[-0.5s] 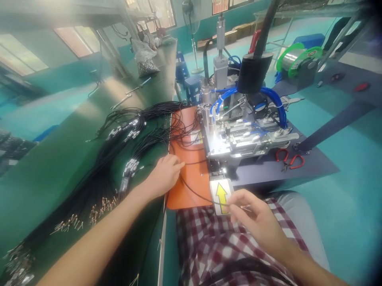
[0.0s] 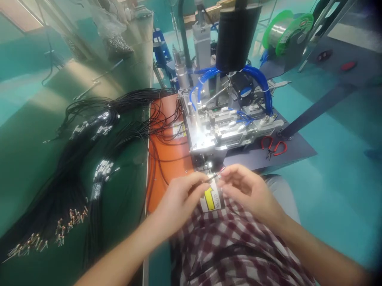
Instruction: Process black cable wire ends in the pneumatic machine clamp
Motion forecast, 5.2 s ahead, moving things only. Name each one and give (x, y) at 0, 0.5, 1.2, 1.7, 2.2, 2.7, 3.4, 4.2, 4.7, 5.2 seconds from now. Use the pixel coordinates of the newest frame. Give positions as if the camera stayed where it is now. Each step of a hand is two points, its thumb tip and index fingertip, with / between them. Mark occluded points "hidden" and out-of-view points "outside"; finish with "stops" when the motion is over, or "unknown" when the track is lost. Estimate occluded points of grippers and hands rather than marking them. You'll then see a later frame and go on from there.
left hand: (210, 186)/(214, 189) (214, 179)/(218, 183) (209, 173)/(212, 168) (208, 170)/(207, 177) (206, 168)/(205, 177) (205, 169)/(205, 176) (204, 169)/(203, 171) (207, 168)/(204, 174) (206, 169)/(203, 178) (209, 172)/(207, 180)
right hand: (220, 186)/(221, 178) (224, 167)/(223, 172) (214, 169)/(218, 178) (212, 176)/(212, 182) (213, 171)/(211, 173) (215, 171)/(211, 170) (213, 171)/(212, 170) (211, 170)/(213, 176) (211, 174)/(212, 179) (216, 177)/(213, 178)

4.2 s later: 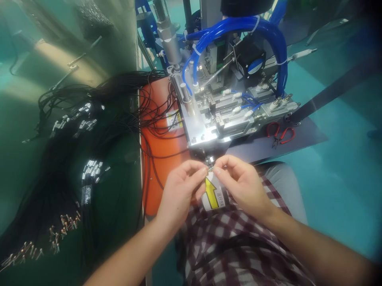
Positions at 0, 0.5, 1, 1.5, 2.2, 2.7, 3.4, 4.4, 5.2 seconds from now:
left hand: (209, 167)/(205, 174) (208, 169)/(205, 179) (211, 172)/(209, 180) (216, 175)/(214, 180) (213, 173)/(210, 180) (213, 172)/(211, 180) (215, 177)/(210, 186) (196, 166)/(206, 160) (196, 166)/(205, 159)
right hand: (213, 169)/(216, 175) (213, 173)/(215, 179) (221, 177)/(217, 179) (217, 171)/(219, 179) (213, 173)/(216, 177) (213, 171)/(217, 177) (213, 172)/(221, 184) (214, 153)/(218, 162) (215, 154)/(217, 162)

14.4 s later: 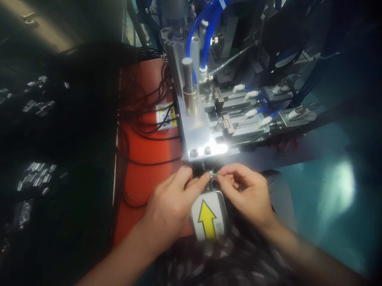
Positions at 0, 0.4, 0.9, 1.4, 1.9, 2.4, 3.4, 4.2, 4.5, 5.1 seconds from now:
right hand: (218, 176)/(219, 181) (217, 177)/(218, 180) (217, 175)/(218, 180) (215, 171)/(219, 178) (217, 172)/(220, 179) (220, 175)/(220, 180) (216, 167)/(223, 184) (217, 175)/(218, 185) (216, 180)/(217, 186) (220, 177)/(220, 183)

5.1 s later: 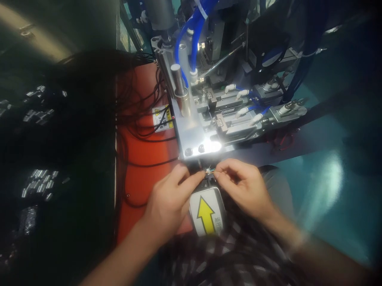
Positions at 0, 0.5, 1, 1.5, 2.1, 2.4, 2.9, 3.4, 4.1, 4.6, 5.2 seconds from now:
right hand: (216, 174)/(216, 180) (217, 177)/(218, 175) (217, 172)/(217, 177) (217, 172)/(218, 178) (216, 170)/(217, 175) (214, 168)/(216, 174) (213, 168)/(216, 175) (215, 169)/(216, 173) (218, 173)/(212, 174) (215, 168)/(208, 169) (231, 152)/(206, 172)

